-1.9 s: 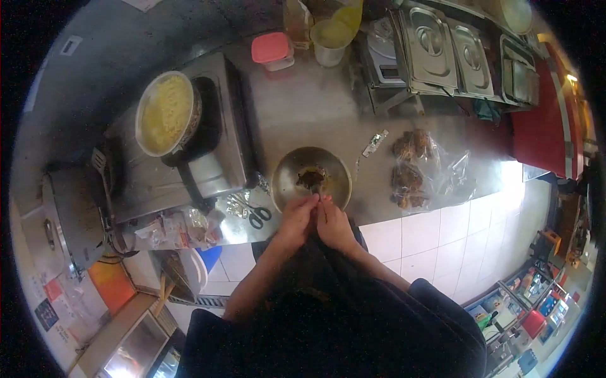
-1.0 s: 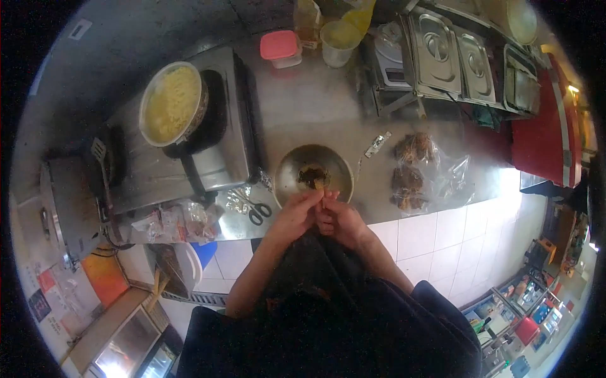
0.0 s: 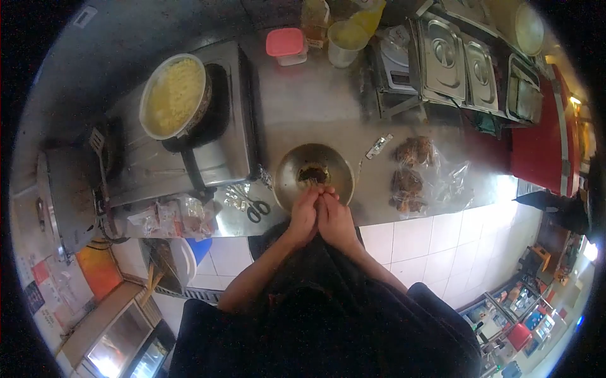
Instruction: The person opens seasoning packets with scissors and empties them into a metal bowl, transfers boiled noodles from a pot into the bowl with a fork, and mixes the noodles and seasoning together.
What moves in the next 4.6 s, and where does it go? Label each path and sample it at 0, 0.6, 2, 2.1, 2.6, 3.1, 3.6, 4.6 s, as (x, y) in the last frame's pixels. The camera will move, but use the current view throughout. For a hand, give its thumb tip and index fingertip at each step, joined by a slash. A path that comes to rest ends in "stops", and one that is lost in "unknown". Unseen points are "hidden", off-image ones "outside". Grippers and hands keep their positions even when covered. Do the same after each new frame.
small clear sauce packet: (319, 188) (336, 188) hidden hidden hidden hidden hidden hidden
orange and dark sauce packet: hidden hidden hidden hidden hidden (132, 244) (136, 249) (162, 259)
left hand: (316, 189)/(324, 189) (309, 197)/(320, 195) (165, 257)/(163, 255) (147, 247)/(146, 245) (142, 237)/(145, 238) (130, 248)/(128, 241) (132, 247)/(135, 245) (165, 258)/(173, 243)
right hand: (322, 202)/(322, 200) (330, 196)/(334, 192) (137, 231)/(138, 227) (141, 226)/(141, 222) (134, 231)/(131, 229) (131, 240)/(130, 234) (131, 241)/(133, 230) (164, 268)/(164, 262)

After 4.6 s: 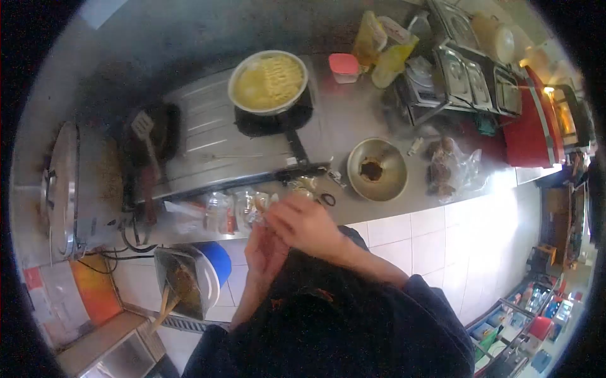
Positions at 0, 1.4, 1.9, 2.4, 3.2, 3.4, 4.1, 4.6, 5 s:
orange and dark sauce packet: (262, 217) (294, 211) (298, 207) (293, 205) (302, 207) (304, 208) (304, 216) (272, 242) (249, 239)
black-handled scissors: (320, 197) (356, 230) (348, 223) (345, 218) (341, 225) (342, 225) (326, 222) (316, 215) (316, 199)
left hand: (260, 221)/(271, 205) (297, 216)/(289, 200) (308, 215)/(299, 198) (303, 213)/(291, 192) (313, 216)/(301, 196) (316, 217)/(306, 196) (314, 223)/(310, 205) (278, 244)/(274, 231) (255, 246)/(252, 235)
right hand: (276, 219)/(276, 212) (348, 252)/(356, 225) (347, 244)/(356, 222) (343, 240)/(349, 220) (338, 247)/(347, 226) (338, 246)/(349, 227) (324, 241)/(329, 224) (313, 227)/(323, 211) (318, 200)/(318, 187)

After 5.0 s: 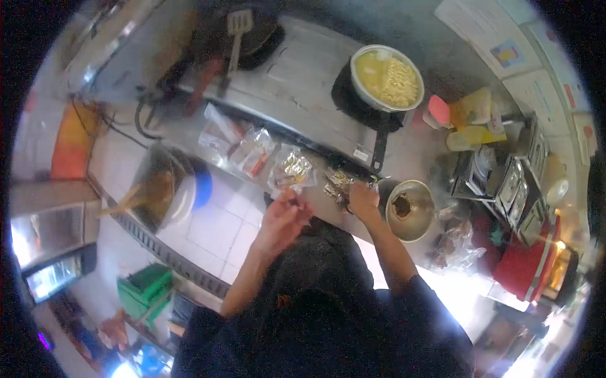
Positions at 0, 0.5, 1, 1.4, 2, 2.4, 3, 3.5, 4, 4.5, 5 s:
orange and dark sauce packet: (293, 198) (409, 209) (416, 217) (420, 210) (425, 216) (420, 215) (421, 216) (428, 211) (425, 214) (415, 217) (422, 224)
left hand: (295, 209)/(296, 196) (404, 214)/(404, 201) (407, 219)/(411, 206) (415, 219)/(420, 209) (427, 218)/(423, 211) (421, 218)/(422, 223) (418, 217)/(421, 220) (431, 209)/(433, 218) (426, 217)/(431, 222) (413, 218)/(418, 222) (391, 220)/(395, 220)
right hand: (348, 200)/(355, 190) (409, 237)/(407, 229) (418, 218)/(411, 218) (417, 215)/(410, 216) (420, 219)/(413, 215) (419, 223)/(413, 224) (423, 226)/(420, 224) (425, 223)/(422, 223) (419, 225)/(414, 221) (413, 227)/(415, 221) (413, 224)/(411, 227)

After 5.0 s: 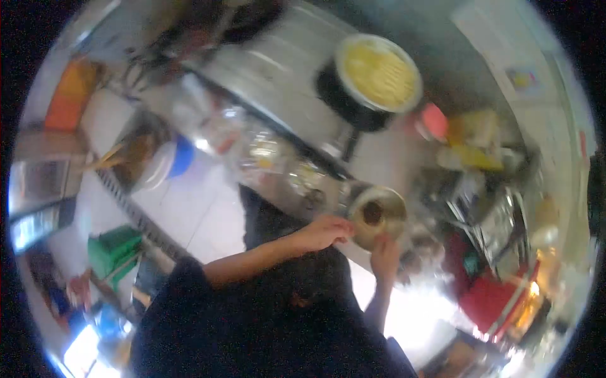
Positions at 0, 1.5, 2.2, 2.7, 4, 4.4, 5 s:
large silver foil seasoning packets: (264, 146) (225, 145) (260, 214) (276, 231) (242, 149) (240, 150) (253, 190)
left hand: (346, 227)/(353, 227) (185, 133)/(191, 130) (207, 170)/(222, 164) (204, 170)/(224, 169) (205, 127)/(214, 126) (219, 136)/(228, 134) (207, 128)/(217, 126)
right hand: (373, 235)/(372, 237) (192, 113)/(198, 116) (244, 164)/(248, 182) (275, 185)/(268, 204) (232, 135)/(238, 133) (229, 128)/(235, 137) (239, 159)/(244, 169)

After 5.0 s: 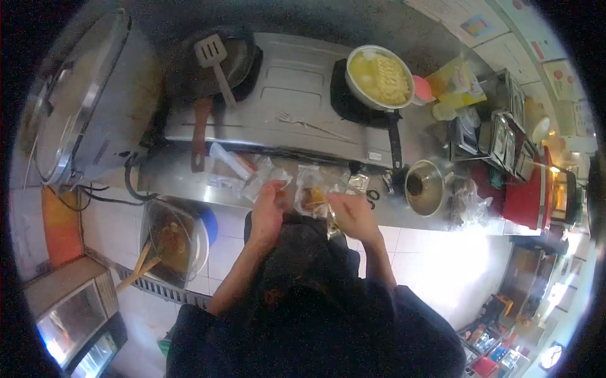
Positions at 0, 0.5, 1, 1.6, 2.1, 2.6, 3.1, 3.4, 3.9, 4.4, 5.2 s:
black-handled scissors: (370, 197) (370, 197) (370, 197) (366, 194) (403, 235) (394, 224) (379, 220) (361, 216) (340, 210) (358, 202) (359, 191)
large silver foil seasoning packets: (334, 219) (330, 209) (303, 189) (316, 178) (361, 180) (374, 189) (360, 188) (344, 190) (324, 194) (302, 196) (429, 182)
left hand: (276, 191)/(281, 184) (271, 188)/(312, 182) (299, 190)/(308, 191) (315, 185)/(321, 178) (363, 191)/(364, 181) (379, 207)/(373, 201) (368, 206)/(364, 196) (354, 208)/(353, 203) (335, 211)/(335, 202) (312, 214)/(315, 200) (424, 186)/(423, 176)
right hand: (335, 201)/(337, 207) (330, 194)/(329, 197) (351, 177)/(352, 178) (374, 203)/(376, 198) (392, 238)/(400, 234) (386, 241)/(403, 237) (371, 231)/(391, 235) (355, 226)/(372, 229) (329, 218)/(353, 223) (352, 209)/(366, 207) (439, 204)/(440, 201)

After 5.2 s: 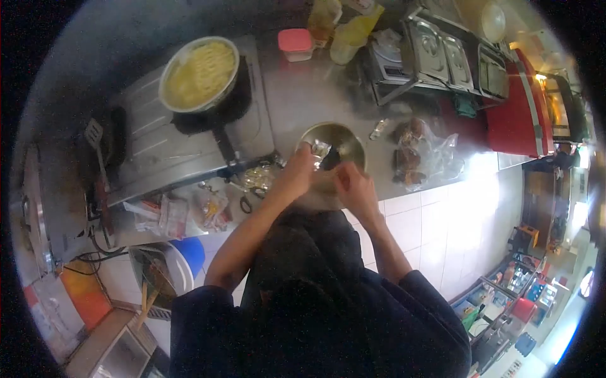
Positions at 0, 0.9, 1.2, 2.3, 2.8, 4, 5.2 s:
large silver foil seasoning packets: (320, 153) (335, 155) (335, 154) (333, 158) (335, 155) (244, 208) (173, 221)
small silver foil packet: (258, 178) (258, 178) (258, 178) (258, 178) (258, 178) (258, 178) (273, 169)
left hand: (311, 162)/(309, 150) (326, 161)/(327, 156) (325, 160)/(326, 157) (321, 158)/(325, 152) (329, 157)/(329, 146) (238, 211)/(243, 209) (182, 231)/(178, 221)
right hand: (333, 181)/(338, 175) (350, 155)/(348, 149) (342, 157)/(343, 147) (344, 156)/(343, 151) (348, 155)/(347, 152) (281, 195)/(278, 188) (262, 180)/(276, 177)

